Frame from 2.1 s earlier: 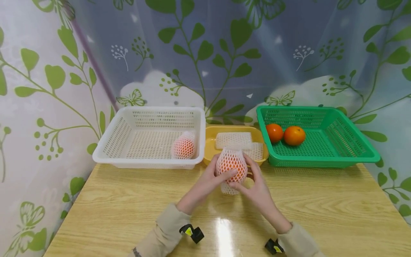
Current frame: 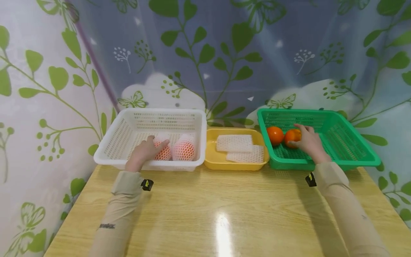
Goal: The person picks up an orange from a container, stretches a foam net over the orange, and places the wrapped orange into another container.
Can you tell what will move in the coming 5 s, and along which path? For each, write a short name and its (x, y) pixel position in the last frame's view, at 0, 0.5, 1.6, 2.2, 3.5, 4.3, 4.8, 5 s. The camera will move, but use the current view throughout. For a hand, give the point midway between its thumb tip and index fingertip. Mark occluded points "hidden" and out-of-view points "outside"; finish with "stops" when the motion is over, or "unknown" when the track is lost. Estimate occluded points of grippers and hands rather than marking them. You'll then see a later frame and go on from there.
orange: (293, 138) (293, 138) (290, 135) (256, 143) (237, 172) (230, 187) stops
left hand: (163, 138) (158, 131) (209, 127) (243, 141) (238, 169) (231, 185) stops
right hand: (287, 133) (286, 137) (282, 131) (256, 141) (238, 168) (230, 182) (232, 175) (239, 158)

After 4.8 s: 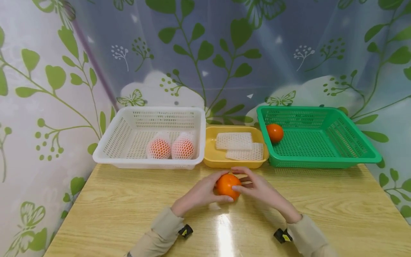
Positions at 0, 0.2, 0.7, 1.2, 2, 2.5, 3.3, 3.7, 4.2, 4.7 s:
white foam net: (234, 141) (234, 141) (234, 141) (231, 141) (234, 145) (229, 161) (239, 168) (235, 170) (231, 183) (230, 185)
left hand: (230, 182) (229, 182) (230, 182) (230, 182) (226, 166) (228, 153) (229, 155) (230, 160) (224, 170) (221, 170)
right hand: (231, 173) (239, 156) (245, 139) (239, 139) (250, 135) (236, 148) (236, 160) (240, 161) (238, 170) (239, 173)

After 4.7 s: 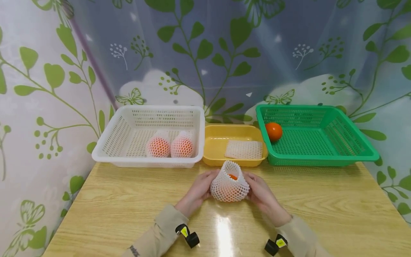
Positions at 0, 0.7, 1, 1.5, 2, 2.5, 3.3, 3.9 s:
orange: (229, 186) (225, 185) (225, 181) (230, 175) (230, 174) (233, 166) (226, 162) (229, 163)
white foam net: (229, 183) (225, 182) (225, 179) (230, 178) (230, 175) (233, 167) (226, 164) (229, 164)
left hand: (220, 169) (216, 170) (216, 164) (220, 160) (222, 162) (223, 152) (229, 157) (228, 157)
right hand: (238, 171) (236, 171) (235, 167) (238, 164) (239, 162) (244, 159) (241, 159) (237, 161)

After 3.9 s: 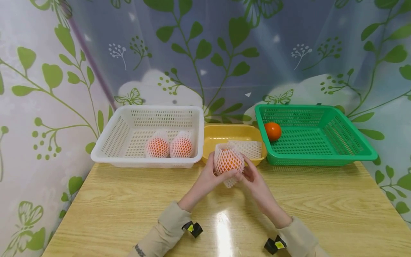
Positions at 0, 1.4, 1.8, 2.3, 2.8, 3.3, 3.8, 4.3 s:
orange: (229, 163) (226, 163) (216, 156) (172, 131) (135, 130) (120, 132) (127, 143) (129, 147)
white foam net: (229, 163) (226, 163) (216, 157) (172, 132) (136, 130) (120, 132) (127, 143) (129, 146)
left hand: (228, 157) (227, 158) (218, 152) (173, 128) (139, 128) (122, 129) (127, 139) (126, 138)
right hand: (236, 161) (234, 164) (235, 162) (253, 151) (266, 142) (277, 130) (273, 126) (269, 126)

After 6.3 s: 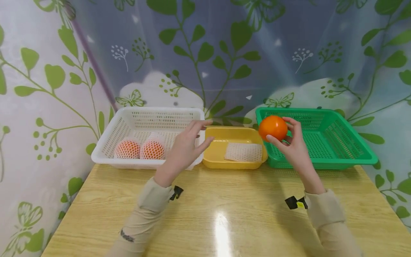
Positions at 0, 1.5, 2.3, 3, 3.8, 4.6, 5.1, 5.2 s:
orange: (273, 129) (230, 177) (226, 185) (227, 186) (226, 186) stops
white foam net: (243, 152) (243, 152) (243, 152) (243, 152) (238, 152) (243, 134) (243, 141) (241, 142)
left hand: (213, 131) (231, 174) (228, 182) (229, 181) (229, 181) (228, 168) (224, 154) (223, 153)
right hand: (273, 127) (231, 173) (227, 180) (239, 143) (240, 146) (248, 131) (249, 138) (247, 140)

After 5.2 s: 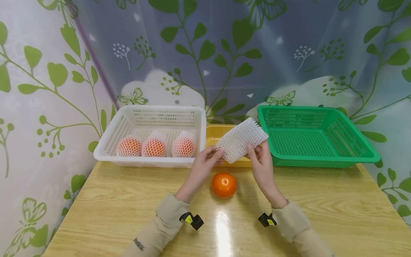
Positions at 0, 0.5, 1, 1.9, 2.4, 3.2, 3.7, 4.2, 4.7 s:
orange: (223, 185) (223, 185) (223, 185) (223, 185) (223, 185) (224, 184) (226, 176) stops
white foam net: (241, 140) (236, 149) (236, 161) (232, 168) (224, 178) (224, 182) (226, 173) (226, 173) (226, 177)
left hand: (223, 151) (219, 147) (230, 152) (227, 158) (217, 165) (215, 169) (216, 164) (218, 155) (220, 158)
right hand: (247, 139) (239, 150) unknown

